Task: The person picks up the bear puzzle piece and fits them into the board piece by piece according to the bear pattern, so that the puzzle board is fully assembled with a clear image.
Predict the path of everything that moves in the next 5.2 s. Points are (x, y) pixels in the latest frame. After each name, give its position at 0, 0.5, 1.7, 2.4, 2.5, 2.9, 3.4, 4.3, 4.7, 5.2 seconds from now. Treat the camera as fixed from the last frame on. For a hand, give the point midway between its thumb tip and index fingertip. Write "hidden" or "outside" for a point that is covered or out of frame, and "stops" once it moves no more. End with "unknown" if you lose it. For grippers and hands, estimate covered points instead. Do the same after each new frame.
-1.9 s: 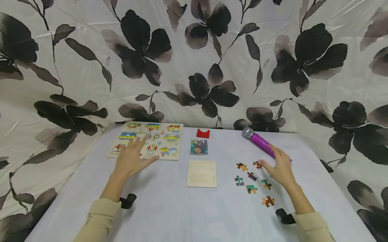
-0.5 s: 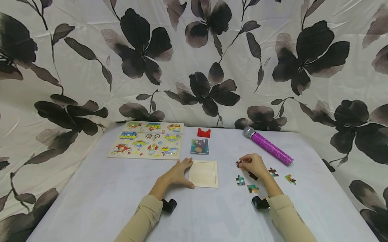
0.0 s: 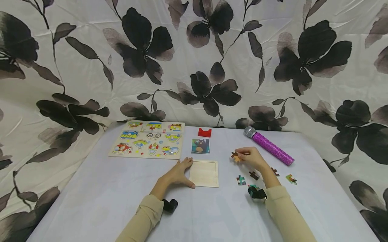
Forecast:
orange and brown puzzle piece: (236, 157) (230, 154) (221, 153) (218, 152) (218, 152) (217, 151) (213, 153) (203, 179) stops
right hand: (230, 153) (227, 151) (216, 149) (215, 149) (215, 149) (214, 147) (210, 152) (200, 177) (214, 170) (249, 172)

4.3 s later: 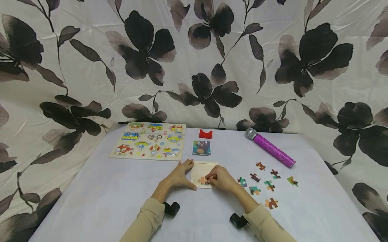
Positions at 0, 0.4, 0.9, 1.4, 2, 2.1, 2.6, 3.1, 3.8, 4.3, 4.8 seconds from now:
dark brown puzzle piece: (255, 177) (255, 177) (255, 177) (253, 174) (238, 153) (235, 153) (220, 155) (212, 167) stops
right hand: (201, 178) (215, 172) (250, 174) (248, 172) (234, 153) (232, 152) (218, 153) (206, 162) (203, 168) (206, 169) (218, 163)

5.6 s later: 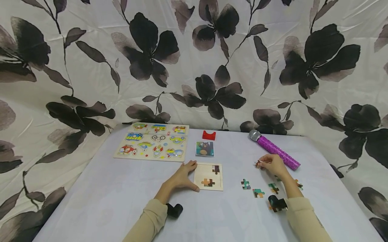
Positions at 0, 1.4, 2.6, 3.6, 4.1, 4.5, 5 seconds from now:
reddish bear face puzzle piece: (259, 164) (208, 163) (207, 165) stops
right hand: (253, 161) (203, 159) (204, 163) (208, 167) (207, 172) (209, 170) (210, 167)

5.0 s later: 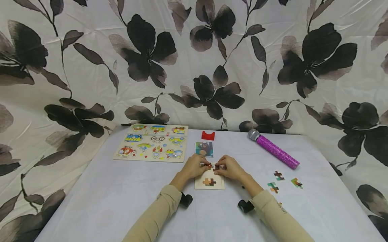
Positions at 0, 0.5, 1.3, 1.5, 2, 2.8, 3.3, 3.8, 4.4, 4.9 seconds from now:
left hand: (204, 165) (206, 167) (206, 167) (208, 169) (208, 169) (209, 169) (208, 169) (207, 171) (193, 171) (193, 172)
right hand: (209, 167) (210, 167) (210, 167) (210, 167) (210, 168) (210, 168) (210, 167) (210, 167) (210, 167) (222, 163)

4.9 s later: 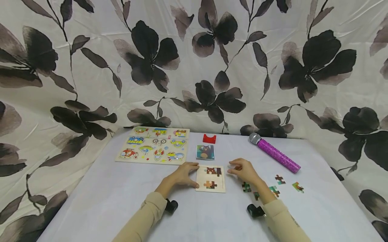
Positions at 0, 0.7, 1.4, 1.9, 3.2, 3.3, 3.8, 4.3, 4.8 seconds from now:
brown and teal puzzle piece: (280, 179) (280, 179) (272, 166) (246, 155) (226, 165) (225, 165) (226, 164) stops
right hand: (223, 166) (272, 177) (265, 164) (242, 154) (222, 162) (222, 162) (221, 160) stops

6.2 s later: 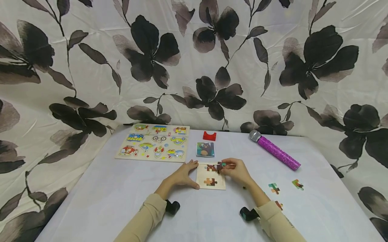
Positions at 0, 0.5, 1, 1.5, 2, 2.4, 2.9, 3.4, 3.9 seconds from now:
brown and teal puzzle piece: (222, 165) (222, 164) (221, 170) (223, 159) (219, 172) (218, 174) stops
right hand: (216, 166) (218, 160) (215, 168) (218, 157) (213, 171) (213, 174) stops

